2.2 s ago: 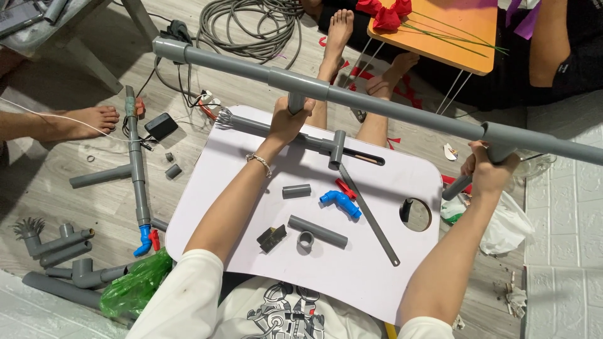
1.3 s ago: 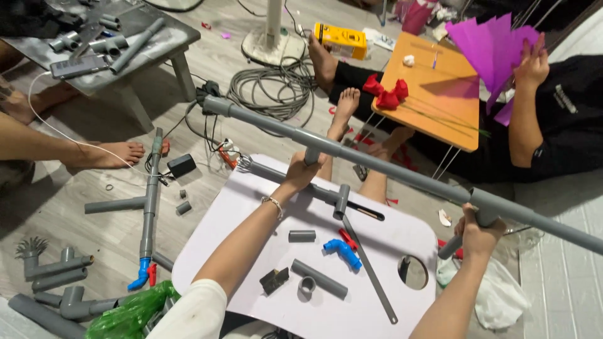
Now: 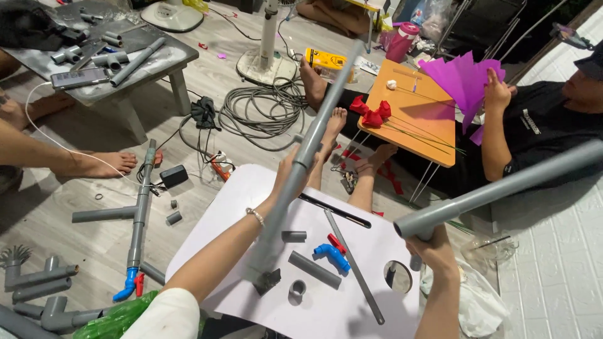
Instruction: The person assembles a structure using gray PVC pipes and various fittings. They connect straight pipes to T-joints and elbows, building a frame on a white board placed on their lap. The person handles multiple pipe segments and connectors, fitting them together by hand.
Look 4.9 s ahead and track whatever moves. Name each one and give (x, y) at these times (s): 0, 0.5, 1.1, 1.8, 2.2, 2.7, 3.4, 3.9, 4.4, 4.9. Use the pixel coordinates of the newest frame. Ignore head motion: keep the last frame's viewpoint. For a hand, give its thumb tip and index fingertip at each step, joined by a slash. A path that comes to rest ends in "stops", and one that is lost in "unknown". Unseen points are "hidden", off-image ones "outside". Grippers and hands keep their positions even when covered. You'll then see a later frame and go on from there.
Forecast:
gray PVC pipe frame with claw end: (306, 155) (301, 163) (277, 142) (292, 151) (305, 157) (322, 172) (278, 147) (287, 136) (241, 119) (205, 100)
gray PVC pipe with T-joint handle: (438, 217) (465, 233) (462, 232) (449, 226) (442, 234) (436, 230) (484, 230) (482, 232) (495, 242) (526, 258)
left hand: (326, 156)/(315, 157) (305, 171)/(305, 176) (287, 149)/(289, 148) (302, 158)/(301, 171) (307, 165)/(300, 176) (344, 181)/(338, 186) (295, 145)/(292, 154) (306, 148)/(303, 145) (265, 113)/(258, 111) (237, 104)/(233, 106)
right hand: (408, 234)/(410, 229) (433, 213)/(435, 230) (430, 211)/(420, 236) (416, 218)/(409, 241) (407, 231)/(409, 236) (410, 229)/(410, 227) (453, 228)/(451, 232) (450, 230)/(449, 234) (464, 224)/(465, 237) (515, 253)/(539, 256)

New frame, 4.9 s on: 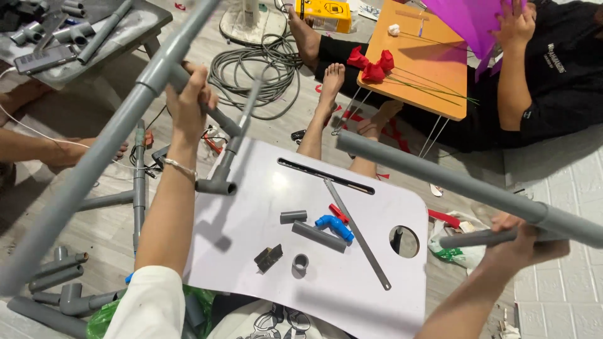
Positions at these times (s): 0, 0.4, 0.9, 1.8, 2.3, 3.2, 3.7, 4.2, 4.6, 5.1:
gray PVC pipe frame with claw end: (165, 71) (180, 81) (209, 82) (195, 72) (140, 57) (273, 101) (320, 96) (349, 115) (356, 139) (376, 128)
gray PVC pipe with T-joint handle: (537, 215) (541, 214) (480, 195) (486, 165) (549, 179) (419, 178) (385, 163) (394, 144) (387, 143) (398, 166)
left hand: (204, 71)/(200, 75) (210, 104)/(216, 114) (229, 91)/(228, 99) (215, 75)/(205, 69) (164, 55)/(151, 54) (271, 131)/(268, 117) (320, 113)/(306, 101) (338, 141)/(335, 119) (346, 148)/(345, 126) (351, 162)/(353, 132)
right hand: (525, 211)/(551, 211) (517, 197)/(498, 186) (445, 225)/(430, 213) (485, 178)/(484, 173) (548, 193)/(556, 158) (401, 208)/(414, 190) (384, 190)/(388, 173) (373, 170)/(379, 148) (348, 162)/(356, 151) (355, 146)/(371, 144)

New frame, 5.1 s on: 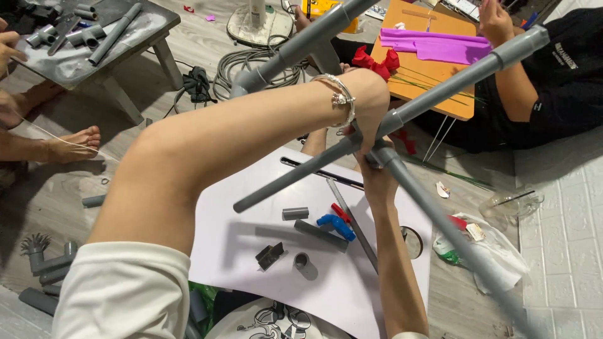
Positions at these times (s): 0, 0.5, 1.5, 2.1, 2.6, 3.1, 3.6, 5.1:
gray PVC pipe frame with claw end: (372, 130) (368, 138) (287, 47) (275, 113) (280, 134) (278, 129) (259, 115) (233, 50)
gray PVC pipe with T-joint handle: (396, 168) (374, 175) (413, 180) (349, 165) (330, 149) (329, 147) (331, 153) (356, 144)
left hand: (348, 163)/(350, 134) (355, 170)/(343, 144) (310, 57)/(312, 50) (293, 111)/(281, 90) (291, 139)/(291, 124) (291, 140)/(285, 153) (280, 133)/(282, 150) (259, 78)/(262, 104)
right hand: (353, 148)/(368, 146) (357, 150)/(367, 153) (374, 172)/(370, 158) (311, 151)/(321, 167) (290, 144)/(304, 161) (293, 146)/(296, 161) (293, 150)/(292, 157) (319, 148)/(315, 155)

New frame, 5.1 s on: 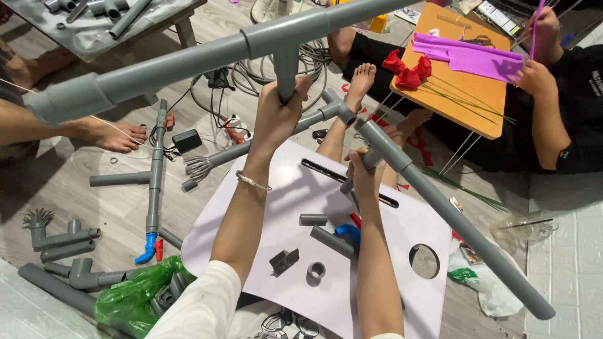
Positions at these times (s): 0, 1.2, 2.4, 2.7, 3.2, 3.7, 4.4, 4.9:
gray PVC pipe frame with claw end: (285, 40) (309, 54) (324, 61) (331, 67) (321, 66) (322, 72) (321, 76) (321, 79)
gray PVC pipe with T-joint handle: (391, 153) (389, 152) (387, 153) (418, 142) (555, 189) (546, 187) stops
left hand: (308, 74)/(306, 102) (328, 91)/(320, 115) (338, 94)/(326, 119) (339, 101)/(321, 117) (331, 111)/(327, 107) (333, 111)/(330, 114) (329, 117)/(329, 117) (331, 111)/(333, 114)
right hand: (350, 152)/(345, 159) (349, 149)/(344, 157) (347, 147)/(343, 154) (373, 149)/(372, 148) (502, 185)/(497, 179) (489, 184)/(480, 177) (485, 181)/(474, 175) (482, 181)/(470, 177)

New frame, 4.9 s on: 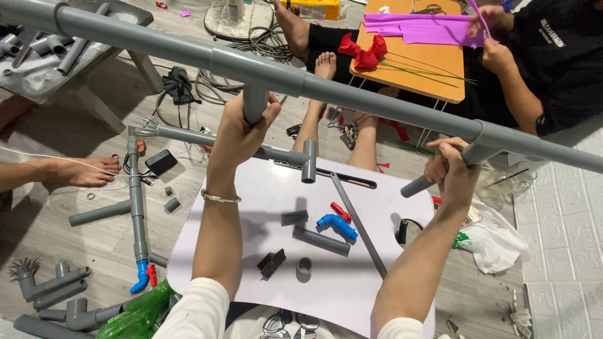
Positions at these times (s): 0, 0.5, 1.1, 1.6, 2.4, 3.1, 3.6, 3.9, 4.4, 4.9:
gray PVC pipe frame with claw end: (258, 74) (264, 87) (264, 102) (266, 105) (254, 101) (275, 110) stops
gray PVC pipe with T-joint handle: (499, 140) (504, 147) (492, 170) (499, 172) (485, 164) (457, 154) (454, 153) (455, 148) stops
left hand: (276, 105)/(278, 108) (291, 111)/(278, 114) (289, 124)/(282, 106) (254, 100)/(279, 96) (257, 89)/(276, 101) (264, 99)/(281, 112) stops
right hand: (444, 145)/(432, 144) (468, 147)/(489, 135) (514, 176)/(463, 168) (519, 179)/(459, 168) (498, 161)/(455, 147) (459, 150)/(436, 136) (461, 147)/(434, 134) (460, 142)/(436, 138) (462, 142)/(443, 146) (463, 142)/(441, 146)

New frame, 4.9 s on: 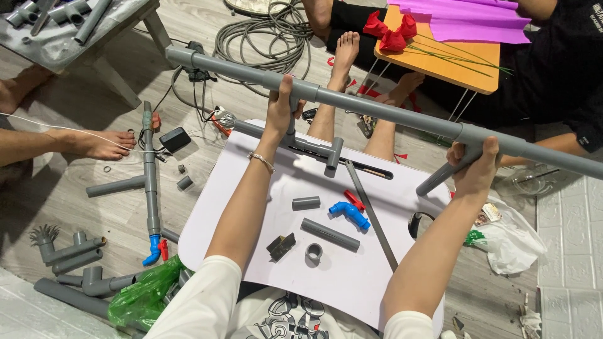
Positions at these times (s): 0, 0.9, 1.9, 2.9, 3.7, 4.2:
gray PVC pipe frame with claw end: (296, 89) (296, 90) (297, 89) (297, 88) (308, 76) (321, 67)
gray PVC pipe with T-joint handle: (484, 142) (484, 142) (485, 141) (487, 143) (504, 154) (514, 157)
left hand: (287, 79)/(299, 82) (287, 79)/(300, 83) (287, 78)/(299, 85) (285, 78)/(299, 84) (278, 75)/(302, 89) (303, 78)/(309, 86)
right hand: (496, 137)/(469, 140) (497, 138)/(469, 141) (497, 137)/(476, 139) (500, 140)/(474, 146) (521, 157)/(476, 157) (531, 164)/(484, 155)

